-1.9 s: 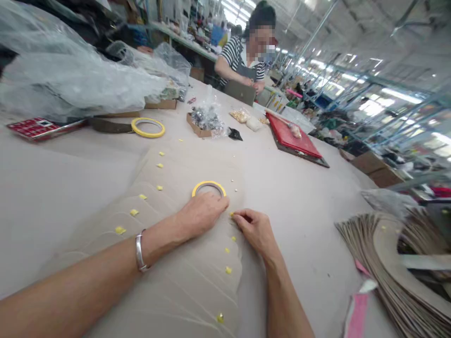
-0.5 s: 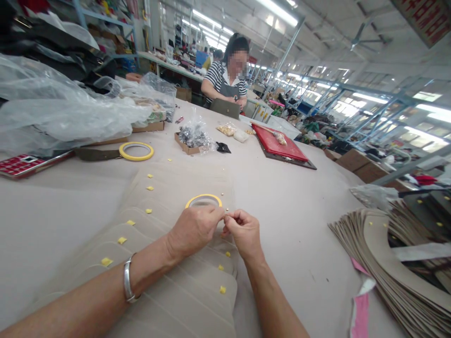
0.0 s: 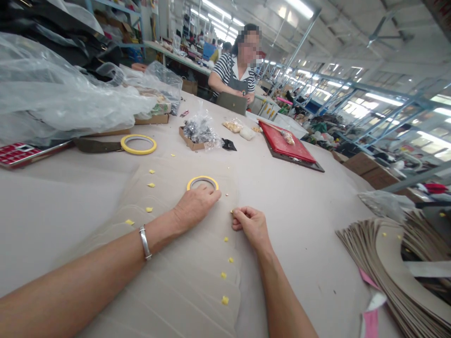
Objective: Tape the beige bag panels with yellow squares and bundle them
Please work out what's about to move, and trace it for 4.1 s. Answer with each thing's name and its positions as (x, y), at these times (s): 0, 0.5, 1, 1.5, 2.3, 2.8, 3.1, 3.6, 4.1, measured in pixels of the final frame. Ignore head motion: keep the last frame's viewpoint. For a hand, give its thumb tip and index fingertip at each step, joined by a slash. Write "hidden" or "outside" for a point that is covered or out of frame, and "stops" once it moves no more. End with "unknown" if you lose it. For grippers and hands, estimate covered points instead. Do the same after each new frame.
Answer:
yellow tape roll: (203, 187) (203, 185) (203, 187) (203, 192) (205, 196) (203, 194) (203, 193) (193, 183) (198, 184)
left hand: (211, 199)/(214, 199) (215, 198)/(214, 200) (216, 198)/(215, 201) (213, 203)/(224, 192) (218, 208)/(217, 211) (213, 210)/(215, 213) (212, 210)/(215, 212) (203, 194)/(206, 196) (208, 196)/(211, 197)
right hand: (234, 210)/(234, 216) (235, 211)/(236, 212) (237, 208)/(230, 206) (234, 205)/(230, 201) (228, 211)/(223, 210) (233, 216)/(232, 222) (228, 219)/(229, 224) (231, 218)/(232, 220) (228, 228)/(225, 236)

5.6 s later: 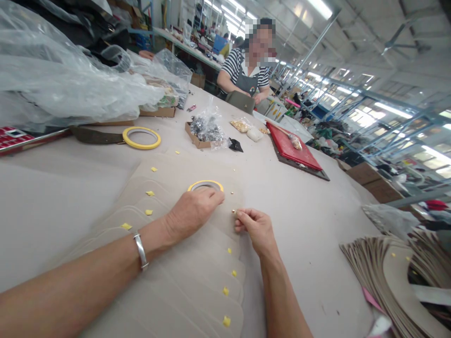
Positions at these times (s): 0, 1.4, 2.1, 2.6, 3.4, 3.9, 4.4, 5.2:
yellow tape roll: (206, 191) (200, 184) (204, 196) (211, 198) (212, 196) (208, 198) (203, 202) (215, 198)
left hand: (220, 203)/(217, 205) (209, 198)/(212, 200) (218, 212)/(215, 215) (222, 215)/(235, 205) (224, 213)/(223, 219) (216, 217)/(218, 219) (213, 219)/(215, 223) (225, 219)/(234, 215)
right hand: (236, 211)/(236, 216) (234, 211)/(232, 215) (240, 213)/(234, 209) (236, 214)/(228, 209) (232, 214)/(229, 218) (231, 226)/(230, 231) (234, 224)/(237, 221) (235, 221)/(233, 212)

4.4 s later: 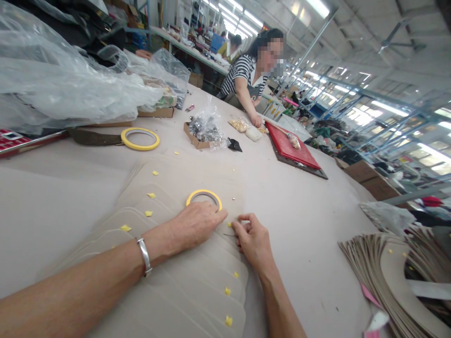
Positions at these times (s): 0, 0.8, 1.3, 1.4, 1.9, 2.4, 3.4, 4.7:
yellow tape roll: (204, 202) (216, 198) (215, 199) (212, 197) (210, 196) (209, 195) (206, 193) (206, 179)
left hand: (214, 218)/(216, 223) (226, 219)/(234, 214) (225, 219)/(229, 216) (222, 218)/(224, 221) (223, 211)/(222, 214) (220, 213)/(222, 217) (218, 210)/(217, 214) (216, 190)/(215, 192)
right hand: (235, 223)/(237, 220) (236, 221)/(233, 211) (236, 221)/(230, 222) (236, 221)/(230, 222) (234, 213)/(230, 212) (245, 205)/(243, 208) (234, 207)/(232, 210) (245, 214)/(235, 196)

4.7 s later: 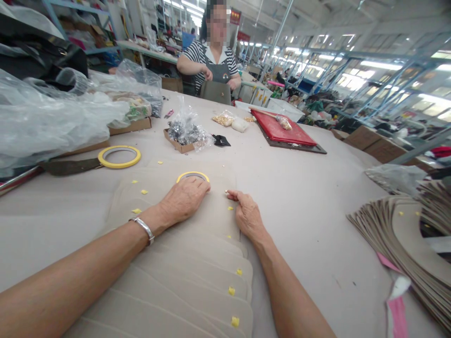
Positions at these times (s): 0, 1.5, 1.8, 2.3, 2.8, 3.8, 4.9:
yellow tape roll: (193, 182) (201, 200) (199, 202) (198, 198) (197, 204) (195, 207) hidden
left hand: (206, 191)/(206, 193) (214, 215)/(218, 201) (212, 213)/(214, 215) (215, 215)/(214, 220) (208, 221)/(211, 224) (210, 223)/(211, 226) unknown
right hand: (241, 209)/(228, 193) (223, 213)/(217, 214) (224, 214)/(219, 217) (224, 210)/(225, 213) (230, 218)/(234, 222) (234, 221)/(233, 223) unknown

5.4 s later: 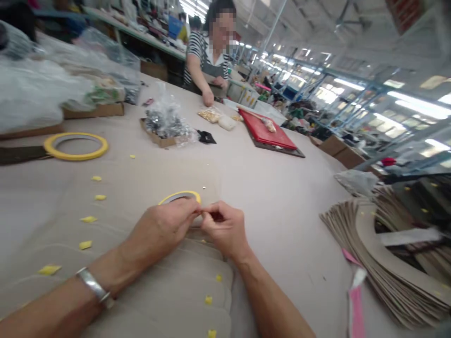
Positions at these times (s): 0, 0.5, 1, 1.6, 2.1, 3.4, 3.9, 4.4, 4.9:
yellow tape roll: hidden (175, 200) (174, 199) (168, 186) (165, 189) (175, 202) (175, 203) (174, 207) (173, 208)
right hand: (205, 214)/(201, 214) (213, 203)/(214, 209) (211, 205)/(210, 207) (210, 208)/(207, 212) (215, 209)/(204, 203) (204, 214)/(200, 215) (205, 219)/(207, 222) (207, 226)/(206, 230) (207, 225)/(209, 231)

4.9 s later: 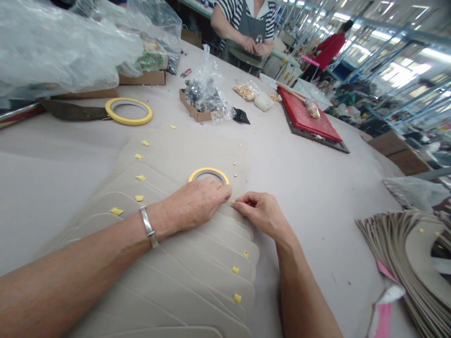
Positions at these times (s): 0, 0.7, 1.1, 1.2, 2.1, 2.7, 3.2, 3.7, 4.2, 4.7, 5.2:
yellow tape roll: (209, 180) (215, 175) (215, 178) (215, 179) (207, 173) (201, 159) (205, 161) (216, 172) (214, 171) (209, 170) (205, 171)
left hand: (223, 198)/(220, 202) (225, 190)/(234, 180) (227, 196)/(232, 183) (228, 195)/(230, 186) (219, 190)/(221, 193) (216, 175)/(218, 173) (219, 177)/(224, 173) (226, 186)/(235, 172) (228, 186)/(227, 189) (221, 186)/(222, 189) (219, 188)/(219, 191)
right hand: (238, 203)/(238, 208) (239, 202)/(235, 204) (237, 195)/(230, 196) (239, 195)/(232, 197) (237, 182)/(237, 187) (239, 181)/(237, 185) (238, 193)/(237, 198) (239, 186)/(233, 184) (238, 182)/(238, 185) (238, 180)/(236, 182) (234, 195)/(233, 200)

